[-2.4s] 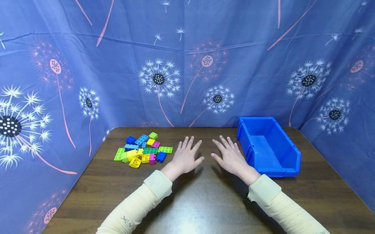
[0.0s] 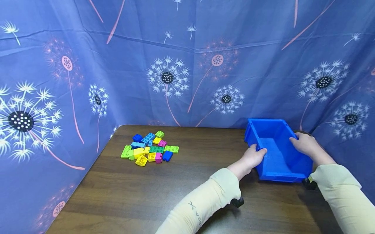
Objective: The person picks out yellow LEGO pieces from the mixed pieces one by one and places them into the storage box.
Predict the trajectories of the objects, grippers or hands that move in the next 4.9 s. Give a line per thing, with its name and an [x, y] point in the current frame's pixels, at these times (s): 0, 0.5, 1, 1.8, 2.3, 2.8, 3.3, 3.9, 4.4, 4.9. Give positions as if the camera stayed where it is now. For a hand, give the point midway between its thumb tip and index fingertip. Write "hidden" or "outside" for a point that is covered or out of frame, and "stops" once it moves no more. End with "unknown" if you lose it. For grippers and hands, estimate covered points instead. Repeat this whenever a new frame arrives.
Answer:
blue plastic storage box: [278, 151] [277, 151] [276, 151] [272, 152] [269, 153] [263, 153] [258, 153] [253, 153] [248, 154] [242, 155]
left hand: [267, 148] [267, 146] [265, 147] [261, 148] [259, 150] [254, 150] [246, 150] unknown

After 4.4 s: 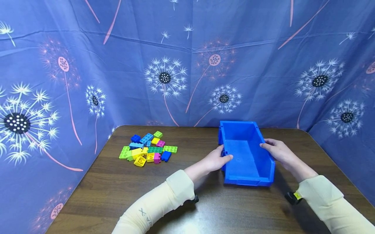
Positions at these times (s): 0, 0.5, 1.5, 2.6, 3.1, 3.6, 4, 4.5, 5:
blue plastic storage box: [246, 153] [240, 154] [230, 155] [219, 155] [213, 155] [209, 156] [206, 156] stops
left hand: [233, 150] [228, 151] [217, 152] [205, 153] [199, 154] [194, 155] [191, 155] stops
right hand: [267, 142] [262, 143] [253, 144] [241, 145] [235, 145] [231, 146] [228, 146] [226, 143] [222, 128]

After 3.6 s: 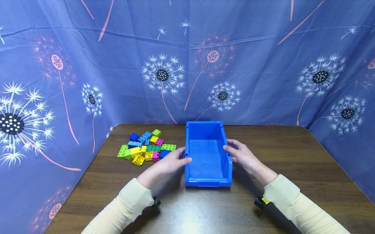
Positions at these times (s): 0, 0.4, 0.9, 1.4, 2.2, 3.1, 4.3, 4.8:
left hand: [193, 153] [189, 153] [188, 154] [188, 153] [188, 154] [186, 151] [146, 150] [143, 161]
right hand: [229, 144] [226, 144] [225, 141] [221, 126] stops

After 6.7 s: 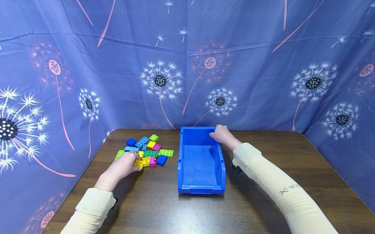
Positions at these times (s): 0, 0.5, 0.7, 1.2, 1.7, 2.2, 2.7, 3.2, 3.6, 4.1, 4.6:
yellow square LEGO brick: [138, 164] [143, 159] [145, 156] [150, 151] [162, 145] [173, 142] [184, 147] [193, 152] [201, 160] [208, 168] [210, 176]
left hand: [142, 166] [147, 162] [148, 158] [154, 153] [166, 148] [176, 147] [188, 151] [198, 155] [206, 162] [213, 170] [216, 177]

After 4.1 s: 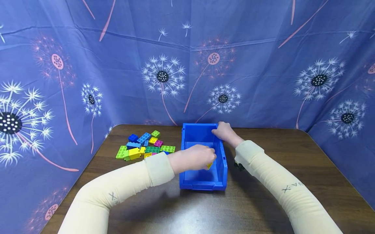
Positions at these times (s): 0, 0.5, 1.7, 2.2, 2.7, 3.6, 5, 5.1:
yellow square LEGO brick: [209, 165] [211, 173] hidden [211, 177] [209, 174] stops
left hand: [214, 167] [217, 174] [220, 175] [219, 175] [218, 172] [221, 160] [198, 149] [196, 149]

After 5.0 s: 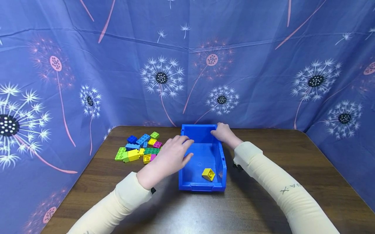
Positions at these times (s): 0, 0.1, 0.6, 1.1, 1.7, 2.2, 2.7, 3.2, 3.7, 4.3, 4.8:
left hand: [198, 150] [195, 150] [183, 146] [166, 141] [153, 144] [151, 150] [152, 155] [152, 160] stops

